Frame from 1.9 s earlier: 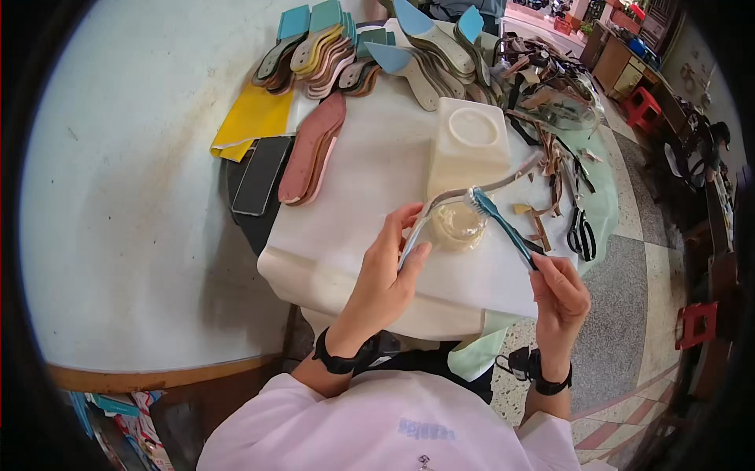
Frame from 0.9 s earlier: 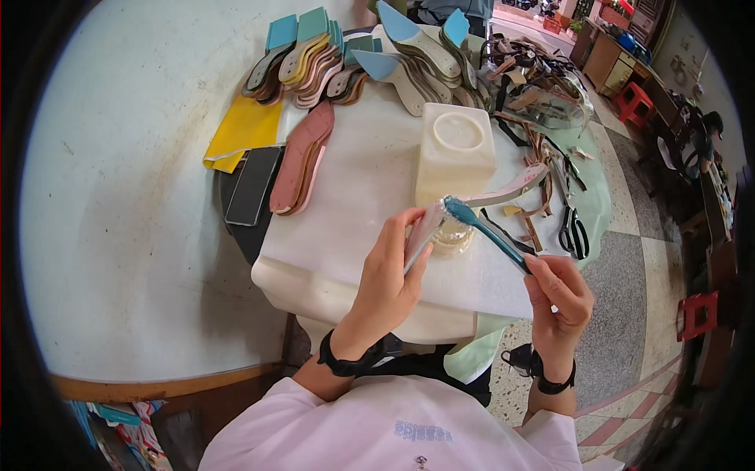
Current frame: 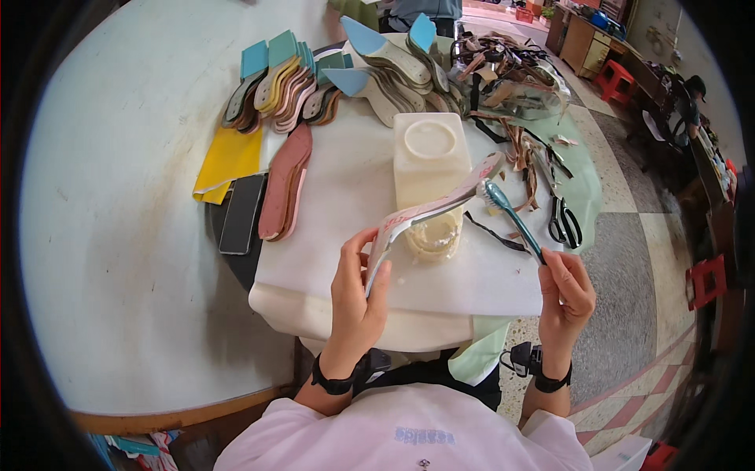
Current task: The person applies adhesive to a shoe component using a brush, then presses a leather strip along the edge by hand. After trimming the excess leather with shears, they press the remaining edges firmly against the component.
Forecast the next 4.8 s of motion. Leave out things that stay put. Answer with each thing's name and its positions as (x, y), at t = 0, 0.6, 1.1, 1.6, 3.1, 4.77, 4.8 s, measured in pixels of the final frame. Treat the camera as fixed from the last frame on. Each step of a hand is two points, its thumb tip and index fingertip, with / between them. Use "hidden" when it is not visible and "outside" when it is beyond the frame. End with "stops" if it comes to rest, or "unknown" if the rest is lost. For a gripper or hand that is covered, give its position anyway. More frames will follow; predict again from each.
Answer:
curved insole with blue toe: (425, 212) (429, 217) (433, 217) (429, 224) (426, 224) (417, 227) (417, 227)
teal and white toothbrush: (521, 226) (532, 213) (541, 208) (540, 217) (526, 239) (482, 264) (489, 259)
left hand: (387, 262)/(373, 232) (385, 267)/(370, 236) (379, 270)/(365, 240) (376, 273)/(362, 243) (377, 272)/(360, 241) (379, 281)/(365, 246) (378, 281)/(364, 246)
right hand: (540, 269)/(544, 249) (550, 255)/(554, 235) (556, 253)/(563, 232) (562, 263)/(569, 242) (545, 280)/(548, 262) (510, 304)/(511, 285) (516, 299)/(518, 280)

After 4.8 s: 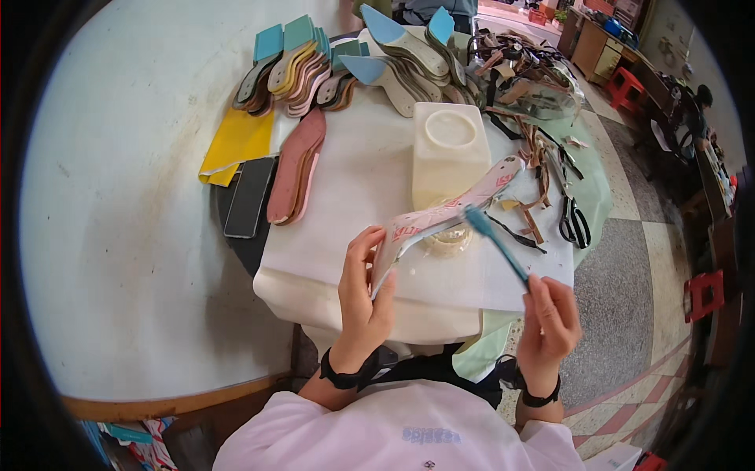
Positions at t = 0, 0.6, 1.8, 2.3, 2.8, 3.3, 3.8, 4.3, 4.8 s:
curved insole with blue toe: (434, 217) (446, 220) (447, 222) (429, 219) (386, 239) (362, 245) (365, 245) (364, 244) (382, 231)
teal and white toothbrush: (505, 252) (544, 228) (465, 283) (550, 232) (518, 228) (499, 246) (503, 252) (505, 247) (498, 208)
left hand: (392, 270)/(378, 233) (396, 266)/(385, 233) (409, 268)/(398, 235) (378, 266)/(369, 236) (335, 266)/(335, 244) (315, 257)/(328, 242) (320, 256)/(323, 237) (323, 254)/(332, 236) (352, 264)/(371, 251)
right hand: (529, 294)/(533, 274) (557, 272)/(564, 252) (495, 312)/(494, 295) (559, 280)/(568, 259) (537, 270)/(542, 248) (528, 280)/(532, 260) (533, 284)/(537, 263) (535, 279)/(541, 259) (511, 260)/(514, 233)

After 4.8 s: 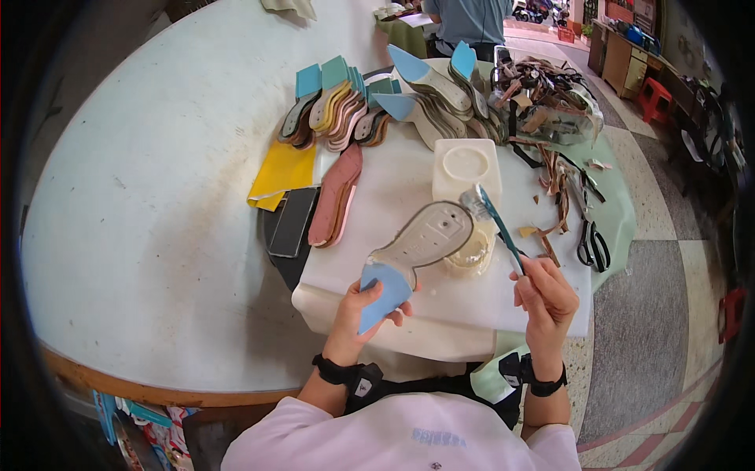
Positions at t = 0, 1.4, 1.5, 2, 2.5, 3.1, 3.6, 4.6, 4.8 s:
curved insole with blue toe: (407, 256) (412, 262) (416, 265) (412, 265) (390, 258) (411, 263) (411, 250) (442, 235) (445, 239)
teal and white toothbrush: (505, 234) (458, 214) (457, 218) (427, 237) (519, 250) (492, 249) (494, 252) (499, 282) (505, 275)
left hand: (379, 283)/(398, 274) (390, 309)/(414, 313) (394, 313)/(418, 317) (393, 313)/(414, 314) (376, 305)/(401, 301) (392, 307)/(414, 310) (388, 297)/(411, 298) (410, 278)/(435, 283) (413, 283)/(435, 288)
right hand: (517, 282)/(520, 257) (479, 257)/(479, 232) (477, 262)/(478, 239) (461, 276)/(456, 252) (545, 285)/(544, 266) (523, 271)/(522, 271) (527, 274)/(524, 274) (525, 302)/(523, 282) (527, 290)/(523, 273)

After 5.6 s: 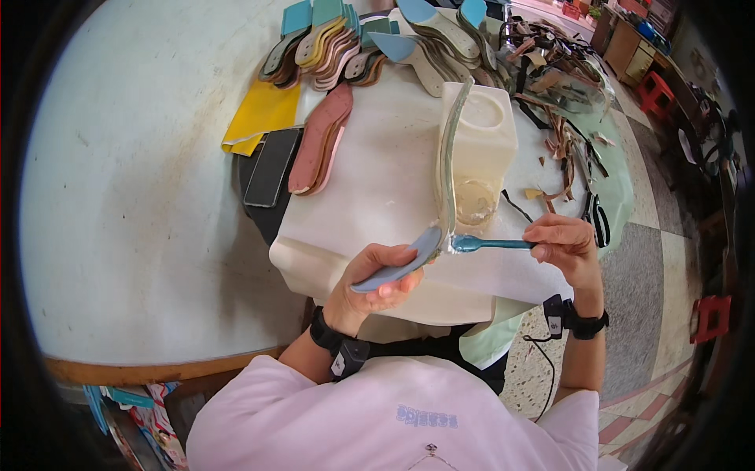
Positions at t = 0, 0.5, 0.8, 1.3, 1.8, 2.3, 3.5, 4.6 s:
curved insole with blue toe: (447, 198) (461, 213) (470, 223) (468, 218) (463, 213) (453, 215) (451, 210) (456, 221)
teal and white toothbrush: (507, 244) (517, 246) (529, 218) (550, 165) (537, 193) (522, 196) (520, 189) (515, 226)
left hand: (405, 247)/(430, 257) (411, 265)/(434, 275) (414, 273)/(440, 284) (413, 274)/(436, 289) (409, 274)/(435, 285) (404, 274)/(427, 284) (403, 269)/(429, 276) (406, 277)/(430, 285)
right hand: (531, 252)/(528, 236) (538, 255)/(534, 237) (547, 237)/(545, 219) (569, 210)/(576, 190) (554, 225)/(562, 207) (544, 228)/(549, 209) (544, 226)/(548, 207) (534, 248)/(530, 231)

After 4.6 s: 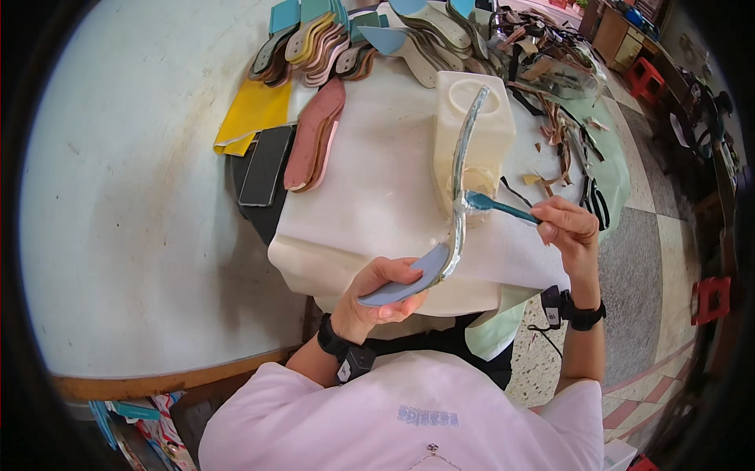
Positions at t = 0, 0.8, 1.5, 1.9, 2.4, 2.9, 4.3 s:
curved insole with blue toe: (458, 210) (466, 212) (471, 212) (394, 184) (313, 171) (319, 180) (329, 182)
teal and white toothbrush: (517, 212) (519, 236) (528, 227) (520, 205) stops
left hand: (410, 269)/(436, 275) (416, 271)/(441, 279) (417, 270)/(445, 280) (363, 234)/(388, 237) (328, 214)/(334, 213) (332, 225)/(338, 223) (337, 227)/(343, 225)
right hand: (536, 233)/(532, 216) (536, 244)/(532, 227) (546, 238)/(546, 221) (546, 230)/(545, 216) (547, 256)/(547, 245) unknown

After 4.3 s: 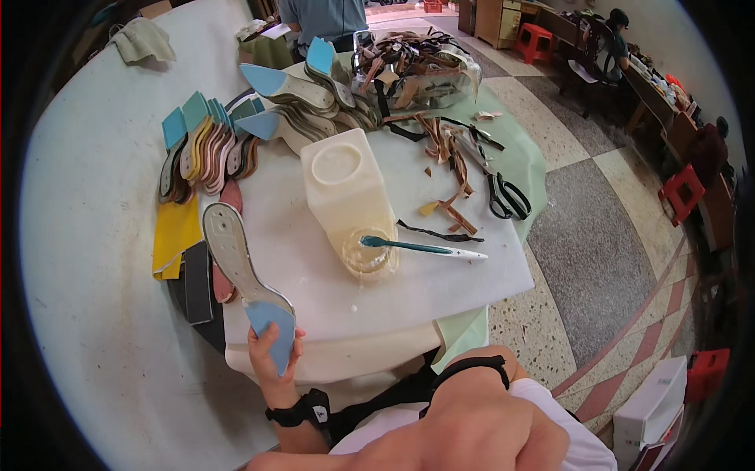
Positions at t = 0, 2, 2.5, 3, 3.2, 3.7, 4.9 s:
curved insole with blue toe: (249, 285) (104, 384) hidden hidden hidden (96, 387) (218, 311)

